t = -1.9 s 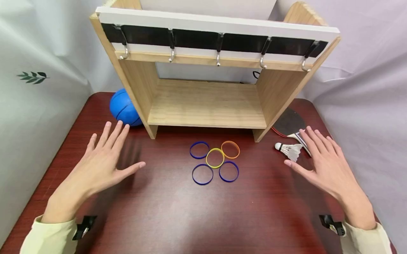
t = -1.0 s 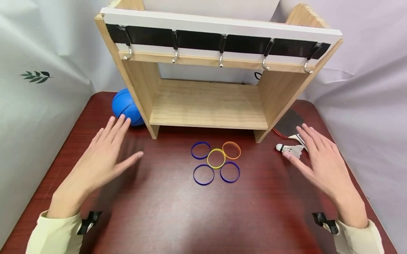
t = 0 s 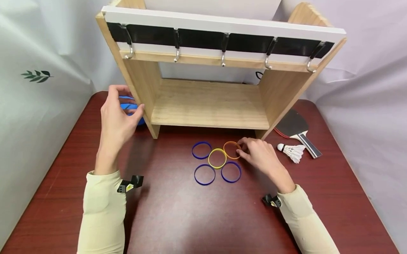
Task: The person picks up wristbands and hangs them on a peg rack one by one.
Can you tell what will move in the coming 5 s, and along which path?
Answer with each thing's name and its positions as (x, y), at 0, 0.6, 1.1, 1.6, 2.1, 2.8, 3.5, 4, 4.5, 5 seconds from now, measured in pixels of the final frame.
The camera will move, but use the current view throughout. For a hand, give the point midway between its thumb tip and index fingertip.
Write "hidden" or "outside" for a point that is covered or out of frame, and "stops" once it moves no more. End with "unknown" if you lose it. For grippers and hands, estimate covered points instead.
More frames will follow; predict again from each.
orange wristband: (232, 150) (232, 150) (237, 148) (169, 118) (128, 68) (137, 69) stops
right hand: (236, 148) (239, 150) (241, 142) (177, 108) (127, 45) (147, 58) (221, 147) (222, 153) stops

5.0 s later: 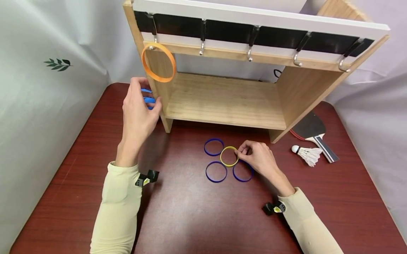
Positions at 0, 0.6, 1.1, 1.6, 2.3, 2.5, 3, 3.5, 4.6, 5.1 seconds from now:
yellow wristband: (229, 157) (229, 155) (226, 146) (204, 84) (202, 69) stops
right hand: (236, 153) (237, 151) (233, 140) (218, 68) (216, 51) (213, 52) (239, 95) (249, 150) (248, 167) (250, 166)

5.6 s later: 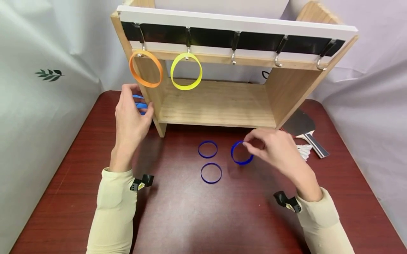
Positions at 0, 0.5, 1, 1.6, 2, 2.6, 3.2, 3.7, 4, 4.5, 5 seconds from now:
blue wristband: (242, 152) (242, 94) (234, 74) (232, 75) stops
blue wristband: (211, 174) (211, 174) (211, 174) (211, 174) (211, 174) (211, 174) (211, 174) (211, 174) (211, 173) (212, 173) (233, 149)
right hand: (245, 144) (252, 74) (249, 51) (245, 56) (253, 66) (222, 147) (213, 164) (213, 167) (214, 167) (215, 165) (240, 141)

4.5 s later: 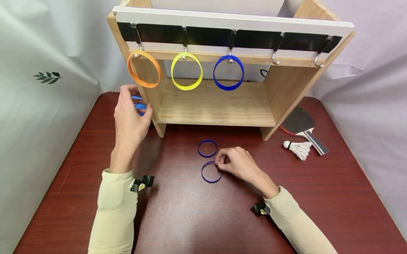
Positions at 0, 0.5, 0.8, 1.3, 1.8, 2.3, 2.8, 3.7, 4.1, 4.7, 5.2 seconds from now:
blue wristband: (212, 172) (233, 148) (253, 117) (272, 74) (268, 77) stops
right hand: (215, 164) (239, 140) (266, 105) (296, 54) (289, 56) (288, 58) (290, 69) (213, 141) (212, 141) (212, 143) (219, 140)

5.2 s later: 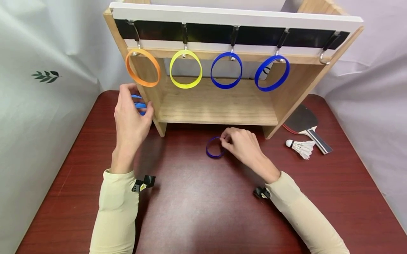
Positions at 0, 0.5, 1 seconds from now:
blue wristband: (216, 147) (270, 131) (330, 74)
right hand: (221, 140) (280, 120) (357, 59)

